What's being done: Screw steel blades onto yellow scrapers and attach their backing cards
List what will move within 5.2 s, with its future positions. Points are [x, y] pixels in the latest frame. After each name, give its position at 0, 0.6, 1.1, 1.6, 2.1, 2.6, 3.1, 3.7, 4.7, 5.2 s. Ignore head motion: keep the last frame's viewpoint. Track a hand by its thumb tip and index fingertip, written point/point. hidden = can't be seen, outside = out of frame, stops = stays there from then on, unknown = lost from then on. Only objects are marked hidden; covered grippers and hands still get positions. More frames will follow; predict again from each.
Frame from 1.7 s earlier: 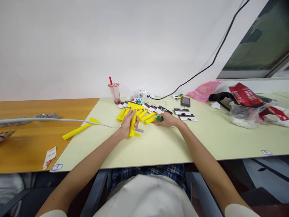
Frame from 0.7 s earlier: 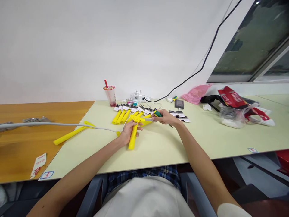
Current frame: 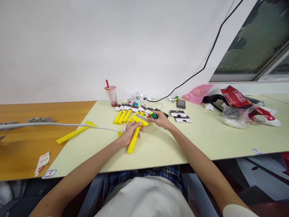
yellow scraper body: [135, 136] [134, 137] [133, 138] [130, 133] [120, 123] [121, 124] [122, 125] [131, 134] [138, 142] [138, 139]
green and yellow screwdriver: [154, 116] [153, 117] [152, 119] [152, 118] [132, 132] [133, 134] [132, 132] [160, 114] [159, 116] [155, 116]
steel blade: [142, 118] [141, 118] [140, 119] [135, 116] [115, 105] [118, 107] [120, 108] [135, 116] [143, 123] [140, 121]
yellow clamp plate: [134, 137] [134, 137] [134, 137] [134, 137] [134, 137] [130, 131] [140, 122] [153, 111] [149, 112] [143, 115]
left hand: [143, 121]/[142, 124] [144, 122]/[142, 124] [144, 121]/[141, 125] [137, 114]/[135, 119] [118, 103]/[119, 109] [121, 105]/[120, 111] [122, 106]/[122, 112] [138, 116]/[136, 120] [145, 123]/[145, 127] [142, 121]/[142, 124]
right hand: [145, 119]/[148, 119] [144, 120]/[147, 120] [144, 123]/[145, 122] [143, 119]/[145, 122] [127, 142]/[132, 134] [134, 136]/[133, 134] [132, 137]/[135, 135] [153, 106]/[158, 110] [150, 108]/[155, 110] [145, 115]/[151, 117]

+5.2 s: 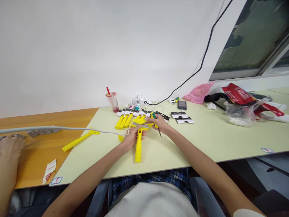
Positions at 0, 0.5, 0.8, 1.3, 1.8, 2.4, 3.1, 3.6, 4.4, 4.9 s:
yellow clamp plate: [143, 119] [139, 121] [138, 121] [137, 125] [137, 125] [139, 125] [140, 124] [140, 123] [141, 126] [142, 125]
right hand: [144, 119]/[151, 120] [142, 123]/[146, 123] [142, 123]/[146, 124] [142, 126]/[146, 126] [142, 124]/[145, 123] [142, 126]/[146, 124] [143, 126]/[146, 123] [142, 124]/[146, 122] [142, 122]/[146, 121] [142, 121]/[147, 120]

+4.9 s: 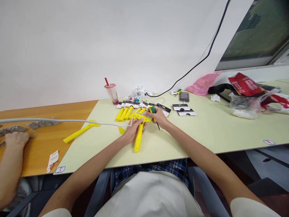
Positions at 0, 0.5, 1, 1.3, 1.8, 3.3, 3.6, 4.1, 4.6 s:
left hand: [145, 118]/[144, 121] [145, 118]/[145, 122] [145, 118]/[145, 121] [144, 118]/[144, 120] [144, 117]/[143, 121] [139, 114]/[140, 116] [140, 115]/[136, 113] [141, 115]/[138, 117] [142, 116]/[140, 118]

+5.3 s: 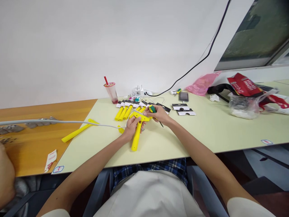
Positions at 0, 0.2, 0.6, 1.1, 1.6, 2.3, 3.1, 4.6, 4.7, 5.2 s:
yellow scraper body: [137, 133] [137, 133] [138, 131] [137, 129] [135, 129] [134, 129] [134, 127] [150, 132] stops
green and yellow screwdriver: [154, 110] [154, 110] [155, 108] [153, 107] [153, 107] [149, 106] [157, 99] [163, 102] [166, 102] [166, 107]
steel blade: [141, 113] [142, 112] [139, 110] [139, 108] [139, 109] [138, 109] [134, 107] [156, 113] stops
yellow clamp plate: [141, 116] [141, 116] [139, 114] [139, 113] [139, 113] [138, 113] [134, 110] [155, 116] stops
left hand: [142, 117]/[141, 120] [142, 117]/[142, 119] [141, 115]/[140, 118] [141, 114]/[141, 117] [140, 114]/[140, 117] [140, 114]/[140, 116] [137, 111]/[138, 114] [155, 116]/[154, 118] stops
right hand: [143, 115]/[146, 112] [144, 115]/[146, 111] [145, 112]/[146, 110] [144, 112]/[148, 112] [145, 112]/[151, 113] [141, 111]/[152, 110] [149, 102]/[158, 104] [157, 107]/[164, 104] [160, 106]/[166, 104] [162, 112]/[166, 111]

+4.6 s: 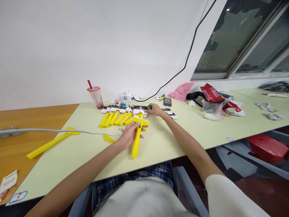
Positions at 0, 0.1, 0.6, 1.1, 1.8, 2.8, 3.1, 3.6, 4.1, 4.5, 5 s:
green and yellow screwdriver: [149, 107] [152, 108] [152, 112] [146, 110] [163, 103] [150, 110] [150, 110] [155, 107] [153, 106] [153, 109] [157, 108]
left hand: [141, 122]/[141, 124] [142, 121]/[142, 123] [141, 122]/[142, 123] [142, 123]/[142, 124] [142, 124]/[142, 126] [142, 124]/[143, 126] [142, 125]/[144, 126] [143, 125]/[144, 127] [143, 126]/[145, 128] stops
right hand: [144, 112]/[150, 109] [146, 112]/[152, 109] [149, 117]/[153, 116] [143, 115]/[148, 112] [162, 97]/[161, 98] [148, 109]/[153, 107] [148, 109]/[153, 107] [154, 103]/[159, 103] [154, 101]/[156, 103] [152, 102]/[153, 104] [154, 101]/[158, 102]

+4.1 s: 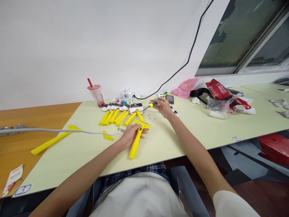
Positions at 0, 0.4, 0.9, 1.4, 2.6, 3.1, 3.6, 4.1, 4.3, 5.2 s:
green and yellow screwdriver: [154, 104] [153, 106] [158, 106] [157, 105] [148, 108] [147, 109] [147, 109] [147, 109] [147, 109] [145, 110]
right hand: [154, 98]/[157, 100] [152, 100]/[154, 101] [155, 99]/[159, 100] [154, 100]/[159, 99] [148, 101]/[149, 102] [147, 103]/[148, 102] [146, 103]/[148, 102] [146, 102]/[148, 101] [146, 103]/[148, 101] [142, 108]/[144, 103]

